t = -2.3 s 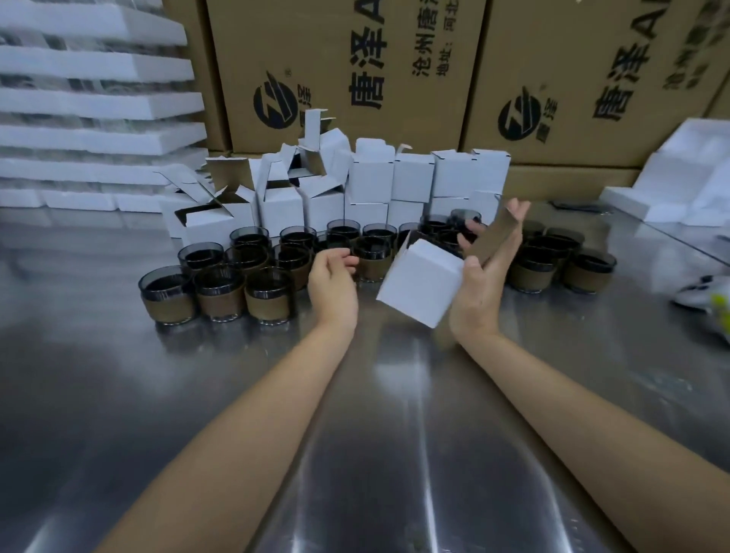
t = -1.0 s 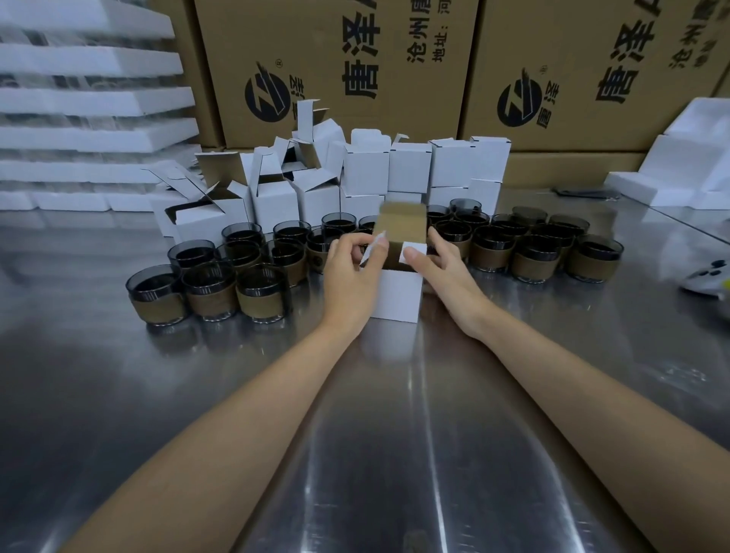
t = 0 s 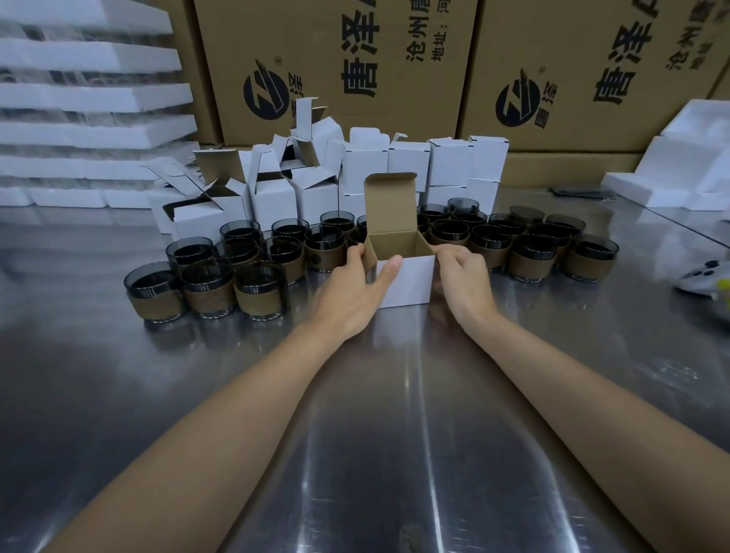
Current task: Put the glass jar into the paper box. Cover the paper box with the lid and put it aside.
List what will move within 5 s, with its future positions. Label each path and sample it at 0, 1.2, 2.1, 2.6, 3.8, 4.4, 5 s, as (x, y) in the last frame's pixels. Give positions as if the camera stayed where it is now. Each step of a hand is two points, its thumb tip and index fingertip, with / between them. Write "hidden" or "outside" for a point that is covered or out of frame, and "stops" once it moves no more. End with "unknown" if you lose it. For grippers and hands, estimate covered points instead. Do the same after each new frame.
dark glass jar with brown sleeve: (532, 258) (454, 275) (410, 200) (398, 239) (397, 251) (397, 251) hidden
left hand: (395, 253)/(366, 244) (394, 257)/(359, 232) (396, 255)/(361, 231) (396, 259)/(364, 233) (383, 246)/(382, 221) (370, 250)/(354, 215) (390, 258)/(393, 244)
right hand: (438, 250)/(418, 256) (469, 236)/(453, 231) (404, 187)/(422, 207) (391, 246)/(409, 258) (426, 251)/(407, 244) (417, 253)/(423, 219) (414, 262)/(398, 245)

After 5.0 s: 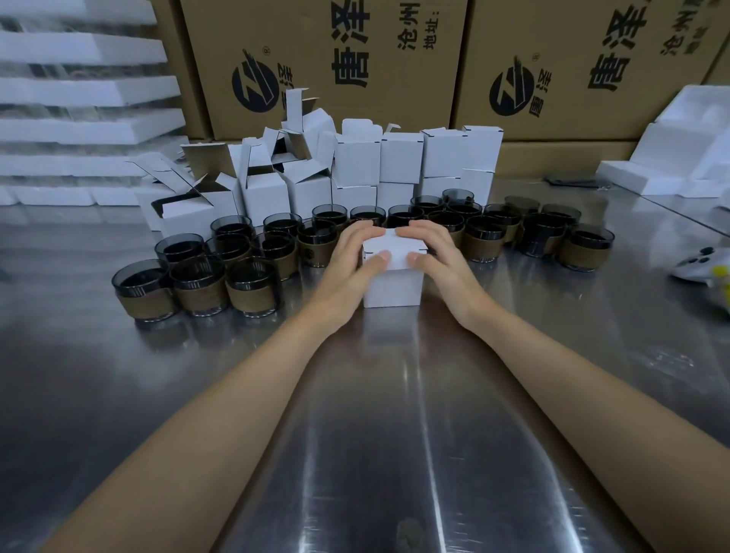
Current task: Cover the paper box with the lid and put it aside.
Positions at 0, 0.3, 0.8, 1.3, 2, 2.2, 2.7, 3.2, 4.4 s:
white paper box: (392, 271) (393, 271) (392, 271) (393, 269) (454, 192) (509, 164) (492, 164) (486, 171) (481, 186)
left hand: (384, 251)/(387, 237) (385, 244)/(374, 219) (376, 247)/(383, 239) (386, 255)/(390, 232) (382, 237)/(371, 221) (403, 266)/(398, 270) (405, 267)/(406, 275) (406, 269)/(406, 275) (385, 262)/(387, 280)
right hand: (409, 255)/(392, 237) (405, 243)/(396, 227) (409, 246)/(394, 243) (407, 249)/(398, 242) (446, 210)/(484, 178) (499, 171)/(534, 153) (487, 173)/(506, 139) (487, 173)/(505, 153) (446, 187)/(447, 197)

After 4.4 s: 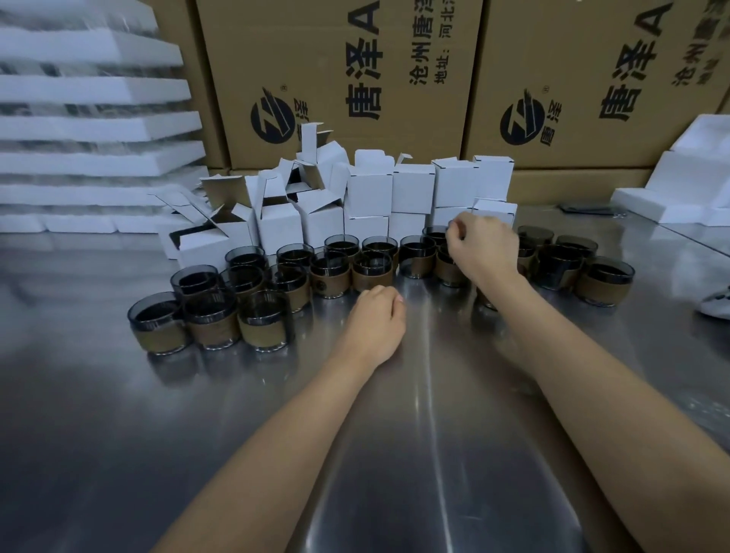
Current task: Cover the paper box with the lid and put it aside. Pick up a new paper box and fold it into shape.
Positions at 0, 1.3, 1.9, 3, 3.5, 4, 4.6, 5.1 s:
white paper box: (323, 219) (322, 205) (320, 205) (392, 292) (402, 316) (397, 308) (403, 315) (407, 319)
left hand: (396, 296)/(398, 313) (338, 216)/(332, 218) (333, 214)/(316, 203) (399, 287)/(360, 243) (358, 283)/(365, 261) (356, 280)/(369, 284) (369, 288)/(371, 283) (424, 330)/(388, 267)
right hand: (458, 220)/(459, 229) (369, 285)/(372, 306) (368, 284)/(375, 305) (449, 266)/(434, 263) (433, 258)/(428, 280) (440, 292)/(427, 303) (451, 307)/(428, 255) (460, 304)/(433, 265)

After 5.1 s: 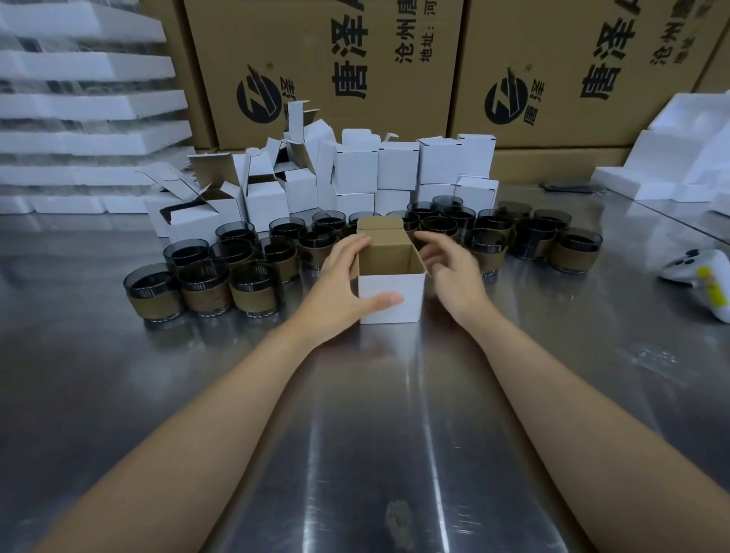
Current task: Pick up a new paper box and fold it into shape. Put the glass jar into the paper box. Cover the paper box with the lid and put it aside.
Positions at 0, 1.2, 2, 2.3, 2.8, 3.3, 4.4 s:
dark glass jar with brown sleeve: (487, 251) (384, 234) (382, 259) (383, 260) (383, 260) (383, 260) hidden
left hand: (405, 292)/(372, 237) (401, 292)/(355, 222) (398, 290)/(354, 224) (332, 232)/(328, 218) (306, 245)/(350, 243) (362, 254)/(362, 231) (379, 258)/(372, 241)
right hand: (441, 271)/(415, 235) (373, 246)/(392, 240) (382, 255)/(392, 270) (465, 235)/(453, 219) (408, 253)/(412, 222) (406, 256)/(406, 230) (386, 258)/(389, 239)

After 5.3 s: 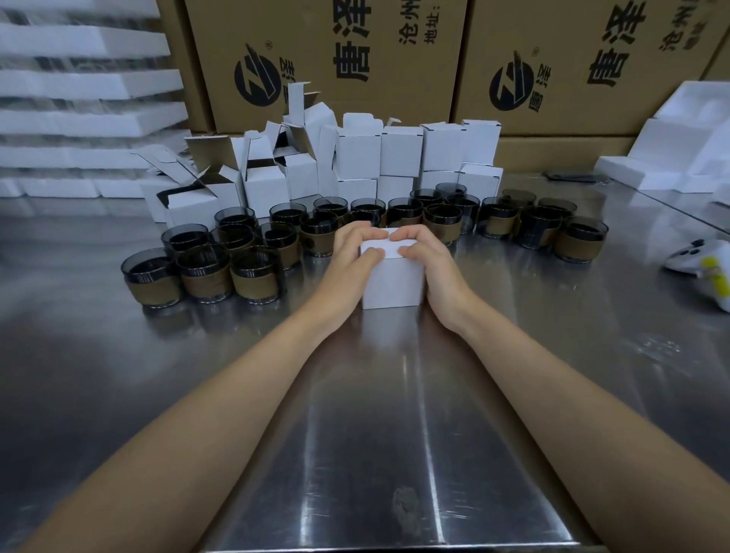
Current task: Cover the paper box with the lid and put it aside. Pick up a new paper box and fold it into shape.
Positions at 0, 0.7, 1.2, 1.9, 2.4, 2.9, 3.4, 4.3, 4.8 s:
white paper box: (392, 271) (414, 261) (505, 129) (481, 148) stops
white paper box: (192, 206) (192, 206) (192, 206) (192, 206) (192, 206) (192, 206) (192, 206) (172, 145) (401, 263)
left hand: (377, 250)/(389, 237) (403, 256)/(389, 222) (381, 252)/(392, 262) (384, 253)/(392, 264) (375, 249)/(385, 260) (368, 238)/(372, 246) (271, 149)/(286, 152) (209, 122)/(203, 112) (374, 227)/(384, 227)
right hand: (400, 253)/(390, 243) (424, 264)/(415, 221) (506, 130)/(536, 108) (489, 144)/(502, 126) (437, 161)/(440, 154) (383, 240)/(385, 262) (377, 243)/(381, 266) (370, 246)/(376, 269) (431, 220)/(417, 216)

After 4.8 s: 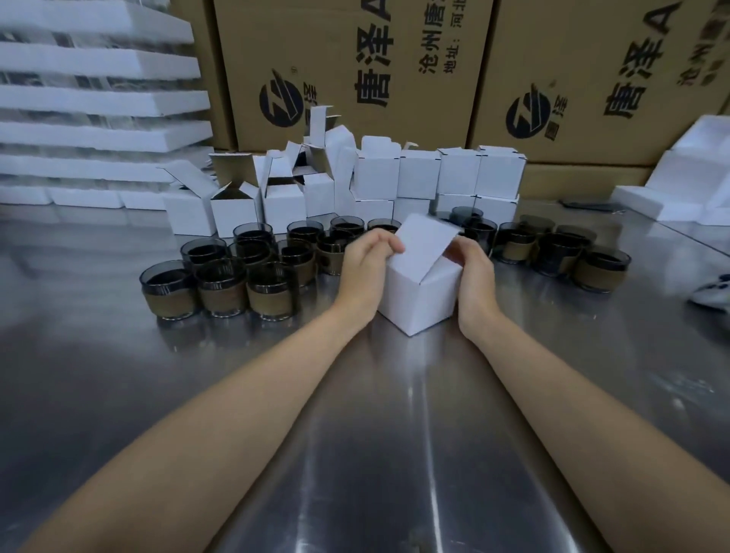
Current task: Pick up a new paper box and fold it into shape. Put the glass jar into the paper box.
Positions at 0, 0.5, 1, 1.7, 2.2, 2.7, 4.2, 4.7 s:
white paper box: (419, 285) (411, 278) (406, 284) (394, 281) (392, 277) (391, 281) (402, 280) (402, 279)
dark glass jar with brown sleeve: (458, 243) (458, 243) (458, 243) (458, 243) (458, 243) (458, 243) (397, 256) (399, 257)
left hand: (393, 247)/(404, 248) (410, 242)/(406, 226) (367, 238)/(384, 243) (377, 229)/(364, 224) (356, 235)/(360, 226) (352, 239)/(365, 231) (364, 228)/(376, 229) (350, 227)/(381, 222)
right hand: (450, 242)/(435, 238) (441, 243)/(419, 238) (449, 243)/(438, 235) (386, 281)/(412, 238) (392, 275)/(417, 236) (469, 258)/(465, 239) (407, 253)/(405, 264) (453, 242)/(448, 226)

